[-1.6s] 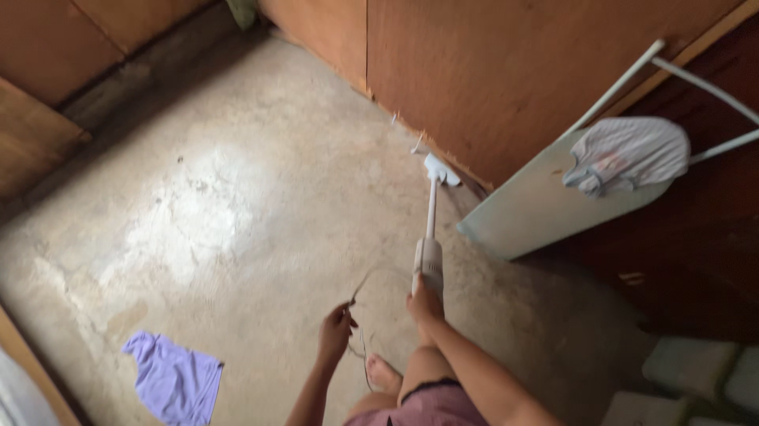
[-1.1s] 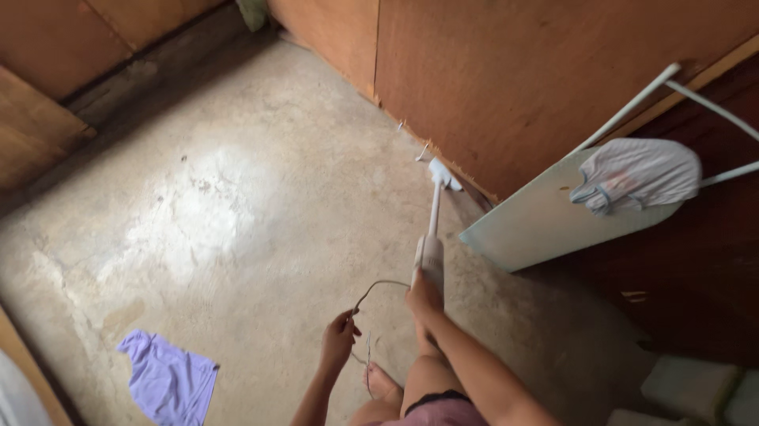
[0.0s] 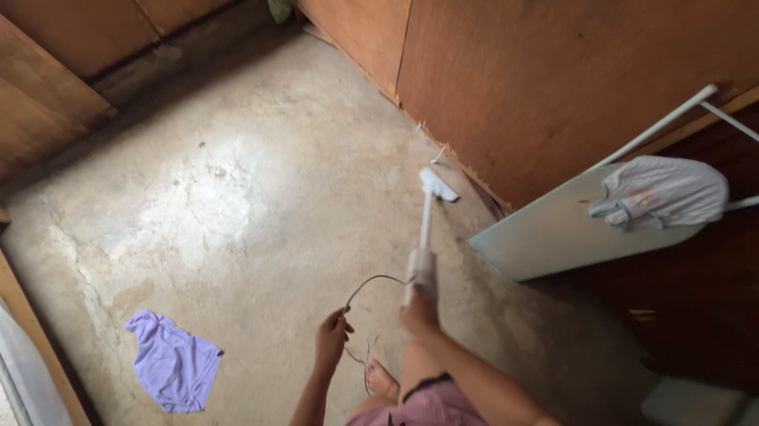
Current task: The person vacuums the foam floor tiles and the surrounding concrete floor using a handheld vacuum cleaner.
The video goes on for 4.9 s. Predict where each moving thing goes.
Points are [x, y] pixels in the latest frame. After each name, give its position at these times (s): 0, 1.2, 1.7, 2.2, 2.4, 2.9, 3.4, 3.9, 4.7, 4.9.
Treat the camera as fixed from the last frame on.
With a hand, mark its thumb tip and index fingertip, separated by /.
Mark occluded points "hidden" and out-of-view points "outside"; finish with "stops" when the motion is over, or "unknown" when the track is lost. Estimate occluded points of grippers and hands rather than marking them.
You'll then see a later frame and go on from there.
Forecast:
white stick vacuum cleaner: [422, 260] [389, 187] [396, 155] [377, 138] [370, 164] [372, 110] [359, 84] [372, 98] [412, 51] [413, 25]
thin grey vacuum power cord: [347, 306] [308, 240] [315, 214] [306, 202] [309, 214] [298, 179] [299, 172] [308, 165] [345, 146] [346, 136]
left hand: [344, 319]/[349, 310] [307, 249]/[311, 244] [312, 220]/[316, 216] [302, 211]/[307, 206] [304, 213]/[309, 214] [292, 184]/[298, 186] [296, 178]/[302, 177] [305, 168]/[312, 168] [341, 142]/[348, 145] [342, 140]/[348, 141]
right hand: [404, 303]/[416, 281] [386, 239]/[389, 214] [384, 201]/[390, 182] [362, 184]/[368, 167] [362, 214]/[367, 191] [372, 160]/[374, 140] [355, 135]/[359, 114] [375, 145]/[381, 123] [433, 69]/[435, 53] [434, 49]/[437, 37]

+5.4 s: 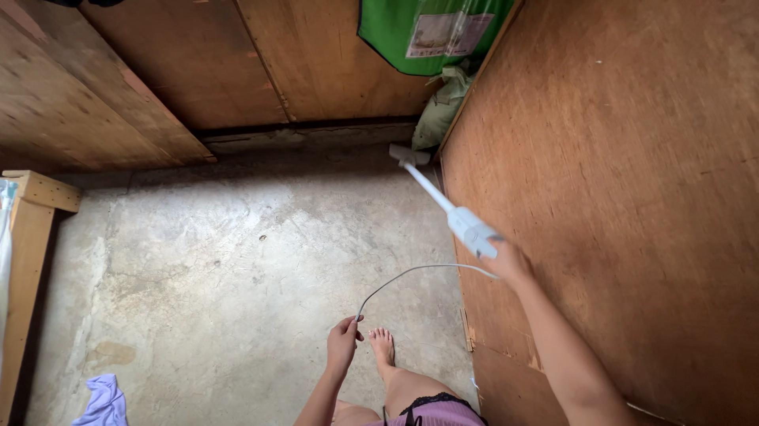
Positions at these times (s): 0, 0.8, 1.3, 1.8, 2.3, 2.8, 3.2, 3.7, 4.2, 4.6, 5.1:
white stick vacuum cleaner: [461, 220] [439, 209] [405, 203] [370, 205] [368, 247] [347, 226] [305, 226] [273, 215] [219, 217] [236, 207] [194, 227]
thin grey vacuum power cord: [358, 315] [356, 315] [367, 295] [339, 302] [323, 335] [311, 325] [285, 321] [243, 325] [199, 302] [186, 281] [170, 290]
left hand: [354, 323]/[362, 320] [350, 320]/[358, 316] [361, 299]/[368, 294] [337, 309]/[345, 302] [320, 336]/[330, 330] [309, 332]/[319, 326] [281, 325]/[292, 319] [239, 330]/[251, 323] [197, 304]/[210, 296] [180, 285]/[193, 279] [164, 295]/[179, 289]
right hand: [483, 260]/[490, 242] [470, 243]/[468, 223] [430, 226]/[436, 219] [389, 236]/[392, 230] [379, 271]/[390, 253] [356, 258]/[362, 241] [321, 260]/[321, 239] [289, 252]/[287, 231] [238, 254]/[235, 232] [254, 233]/[263, 217] [201, 256]/[216, 247]

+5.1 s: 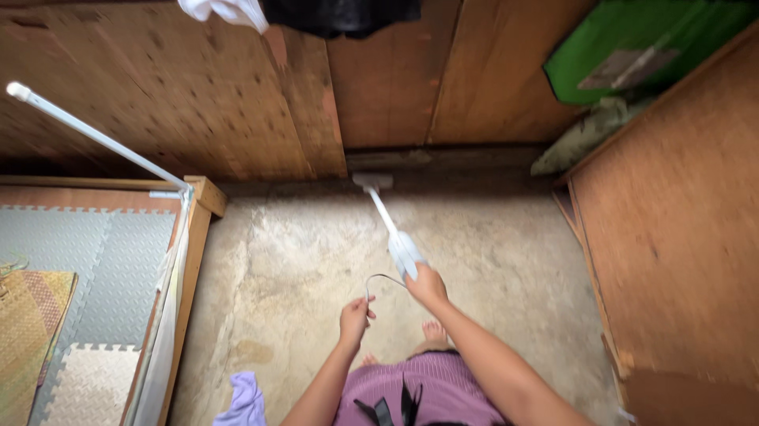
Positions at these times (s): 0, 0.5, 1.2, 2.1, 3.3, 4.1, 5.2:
white stick vacuum cleaner: [401, 244] [392, 252] [463, 260] [607, 315] [592, 398] [602, 393] outside
thin grey vacuum power cord: [368, 296] [349, 309] [381, 310] [480, 376] outside outside outside
left hand: [365, 299]/[374, 296] [346, 315]/[356, 312] [377, 318]/[387, 315] [477, 381]/[484, 378] outside outside outside
right hand: [407, 273]/[414, 265] [397, 285]/[405, 276] [477, 293]/[489, 284] [620, 359]/[632, 357] outside outside outside

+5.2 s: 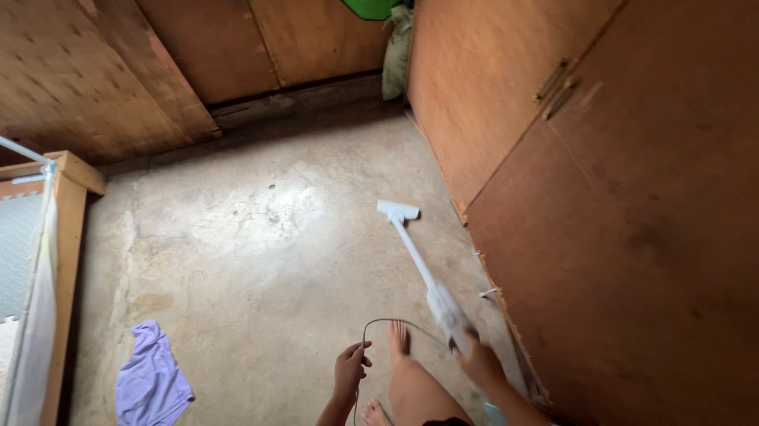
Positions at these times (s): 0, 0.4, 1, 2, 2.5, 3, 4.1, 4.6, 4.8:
white stick vacuum cleaner: [440, 298] [406, 205] [397, 169] [368, 301] [336, 205] [309, 223] [248, 191] [236, 210] [220, 216]
thin grey vacuum power cord: [363, 342] [345, 320] [340, 262] [308, 320] [261, 315] [250, 288] [230, 268] [203, 282] [196, 283]
left hand: [361, 346]/[370, 343] [344, 320]/[353, 316] [337, 269]/[341, 265] [302, 327]/[312, 322] [259, 322]/[268, 319] [247, 293]/[255, 287] [232, 273]/[236, 269] [204, 286]/[209, 282] [197, 284]/[201, 282]
right hand: [453, 349]/[464, 326] [422, 240]/[422, 218] [403, 194]/[414, 181] [392, 347]/[397, 322] [349, 237]/[355, 219] [333, 263]/[334, 243] [279, 216]/[271, 198] [270, 239]/[264, 221] [258, 243]/[250, 227]

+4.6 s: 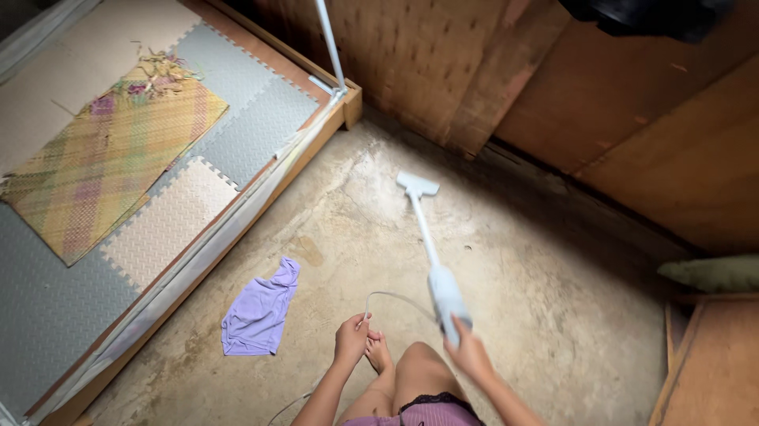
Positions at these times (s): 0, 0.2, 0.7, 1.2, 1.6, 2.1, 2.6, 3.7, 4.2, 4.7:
white stick vacuum cleaner: [441, 279] [426, 273] [411, 170] [404, 163] [400, 183] [394, 189] [434, 301] [429, 400] [374, 355] outside
thin grey vacuum power cord: [366, 312] [361, 306] [370, 309] [368, 304] [368, 306] [373, 311] [361, 354] outside [278, 409] outside
left hand: [365, 320]/[369, 314] [362, 312]/[364, 306] [370, 307]/[374, 303] [372, 309]/[373, 302] [372, 310]/[374, 305] [376, 318]/[377, 312] [360, 361]/[365, 354] outside [267, 423]/[274, 405] outside
right hand: [446, 339]/[454, 313] [434, 336]/[439, 309] [413, 201]/[417, 184] [406, 197]/[407, 181] [412, 223]/[407, 203] [420, 226]/[406, 210] [481, 358]/[469, 328] outside [382, 404]/[393, 381] outside

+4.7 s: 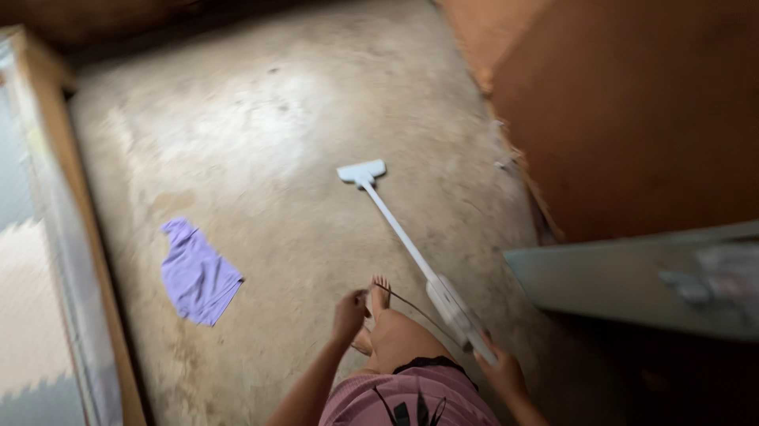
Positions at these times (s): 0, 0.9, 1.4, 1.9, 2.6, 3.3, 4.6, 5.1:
white stick vacuum cleaner: [441, 291] [486, 224] [510, 295] [490, 311] [468, 293] [479, 217] [497, 345] outside
thin grey vacuum power cord: [369, 290] [413, 276] [432, 316] [403, 316] [406, 297] [397, 285] outside outside
left hand: [363, 296]/[365, 291] [411, 283]/[410, 277] [427, 324]/[427, 317] [399, 325]/[399, 318] [401, 306]/[401, 301] [397, 293]/[397, 294] outside outside
right hand: [476, 353]/[482, 334] [496, 268]/[507, 258] [508, 342]/[522, 334] [485, 358]/[497, 354] [482, 363]/[488, 338] [504, 275]/[509, 251] [559, 350]/[531, 331] [397, 402]/[371, 406]

